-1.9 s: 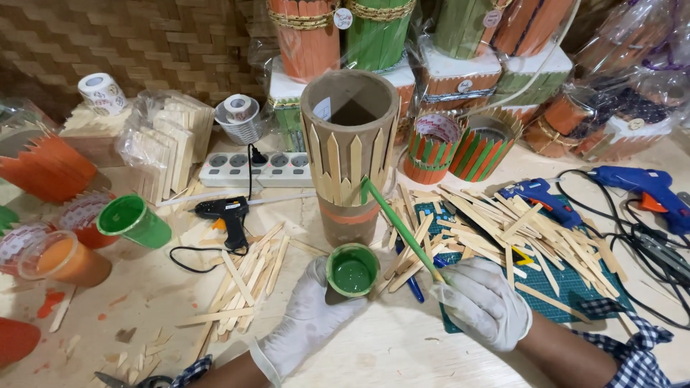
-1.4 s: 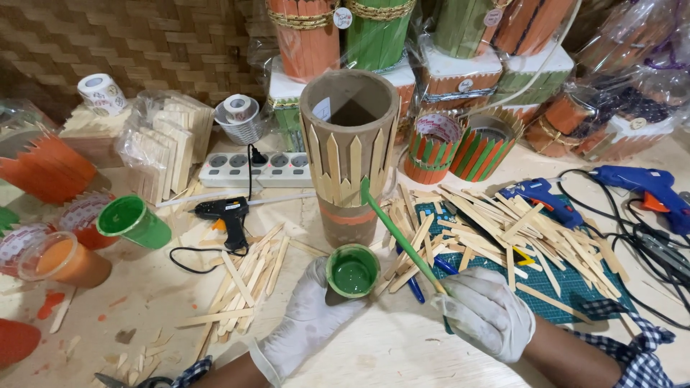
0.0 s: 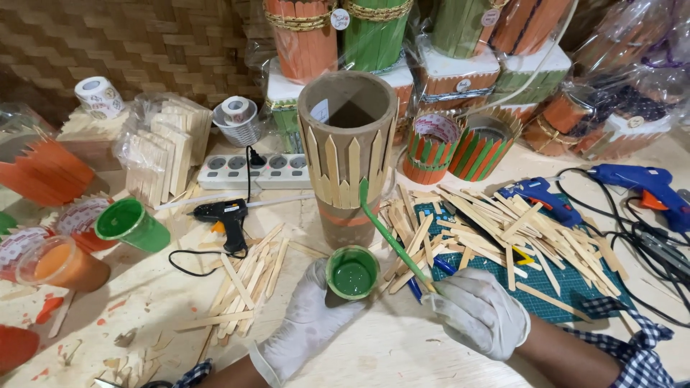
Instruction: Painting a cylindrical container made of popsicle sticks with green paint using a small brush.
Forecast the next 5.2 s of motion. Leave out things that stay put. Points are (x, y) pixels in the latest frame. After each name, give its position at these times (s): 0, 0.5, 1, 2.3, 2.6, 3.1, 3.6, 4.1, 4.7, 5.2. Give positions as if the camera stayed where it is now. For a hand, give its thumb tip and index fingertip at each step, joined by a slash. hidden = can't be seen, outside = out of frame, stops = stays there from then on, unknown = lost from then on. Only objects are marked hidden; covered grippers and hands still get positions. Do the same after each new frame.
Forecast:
green paintbrush: (401, 251) (405, 253) (404, 252) (406, 251) (405, 251) (413, 252) (421, 243) stops
right hand: (441, 309)/(437, 302) (450, 320)/(444, 309) (448, 315)/(441, 304) (447, 311)/(445, 306) (442, 311)/(441, 301) (464, 291)/(460, 298) (485, 297)/(475, 287) (473, 297)/(459, 284) stops

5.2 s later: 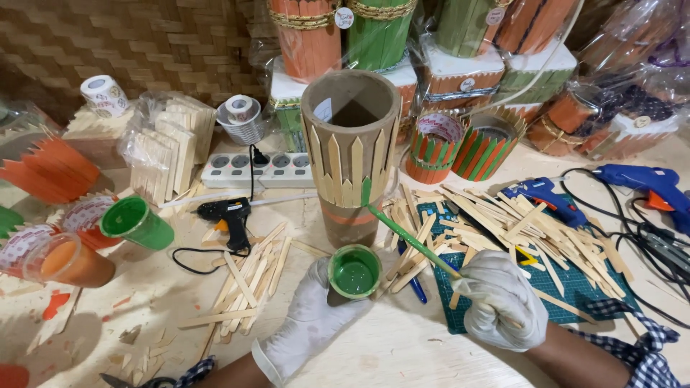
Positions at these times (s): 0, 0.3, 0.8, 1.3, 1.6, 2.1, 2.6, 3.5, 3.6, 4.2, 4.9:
green paintbrush: (422, 248) (422, 253) (455, 236) (452, 225) (446, 223) (441, 225) (442, 230) (442, 231) (441, 233) (441, 228) (486, 231)
left hand: (341, 268)/(354, 253) (344, 266)/(355, 251) (346, 266)/(356, 250) (361, 289)/(350, 259) (343, 264)/(352, 255) (342, 264)/(352, 254) (342, 266)/(349, 256) (365, 303)/(349, 267) (357, 291)/(346, 264) (344, 269)/(348, 258) (344, 267)/(349, 255)
right hand: (479, 298)/(464, 286) (485, 293)/(471, 293) (507, 295)/(493, 280) (507, 270)/(493, 264) (499, 272)/(486, 262) (493, 269)/(482, 263) (496, 271)/(482, 263) (495, 276)/(476, 261) (499, 278)/(479, 265) (494, 277)/(476, 263) (562, 268)/(546, 260)

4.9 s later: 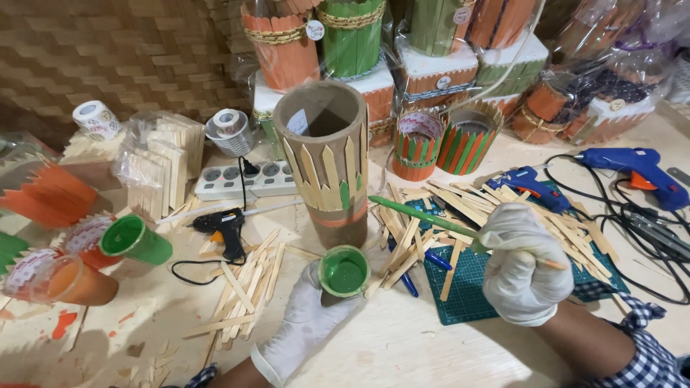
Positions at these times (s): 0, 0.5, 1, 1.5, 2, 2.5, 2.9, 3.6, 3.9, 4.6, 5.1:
green paintbrush: (451, 225) (435, 207) (429, 206) (433, 203) (428, 206) (434, 210) (427, 210) (428, 211) (434, 210) (433, 207) (440, 207)
left hand: (333, 268)/(339, 256) (331, 268)/(338, 255) (333, 268)/(338, 257) (332, 267)/(342, 253) (332, 267)/(337, 256) (334, 269)/(338, 258) (350, 292)/(340, 264) (331, 269)/(335, 260) stops
right hand: (520, 255)/(505, 248) (487, 215)/(464, 210) (474, 212)/(452, 208) (488, 217)/(466, 211) (474, 215)/(453, 210) (482, 225)/(462, 218) (470, 226)/(450, 217) (472, 228)/(459, 217) (485, 230)/(465, 222) (488, 231)/(466, 220) (504, 238)/(487, 224)

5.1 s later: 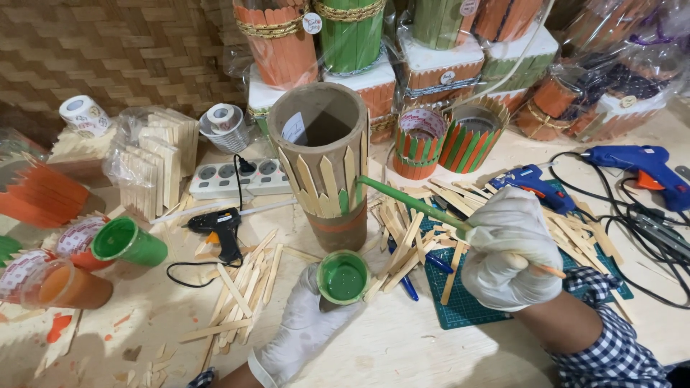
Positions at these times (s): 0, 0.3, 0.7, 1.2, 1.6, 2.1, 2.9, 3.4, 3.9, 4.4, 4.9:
green paintbrush: (447, 219) (454, 222) (467, 229) (443, 232) (431, 242) (409, 238) (412, 237) (422, 242) (391, 243) (378, 249) (378, 256)
left hand: (332, 274)/(344, 258) (334, 272)/(336, 261) (332, 274)/(343, 258) (358, 299)/(337, 266) (346, 286)/(333, 259) (340, 272)/(331, 268) (352, 290)/(336, 272) (329, 272)/(349, 248) (335, 265)/(333, 263) (337, 275)/(344, 248) (334, 271)/(344, 246)
right hand: (515, 254)/(496, 238) (523, 254)/(505, 236) (558, 276)/(524, 254) (535, 255)/(505, 241) (502, 284)/(468, 255) (489, 300)/(444, 252) (482, 297)/(461, 269) (496, 274)/(471, 254) (440, 270)/(414, 255) (421, 285)/(404, 259) (438, 320)/(401, 274)

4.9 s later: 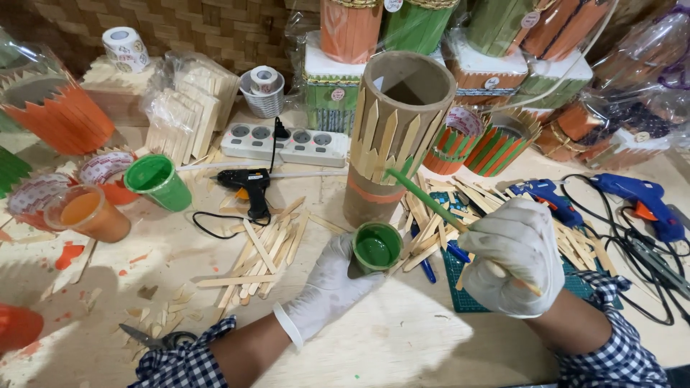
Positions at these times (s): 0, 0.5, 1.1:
right hand: (514, 276)/(467, 239) (470, 279)/(455, 235) (484, 280)/(460, 241)

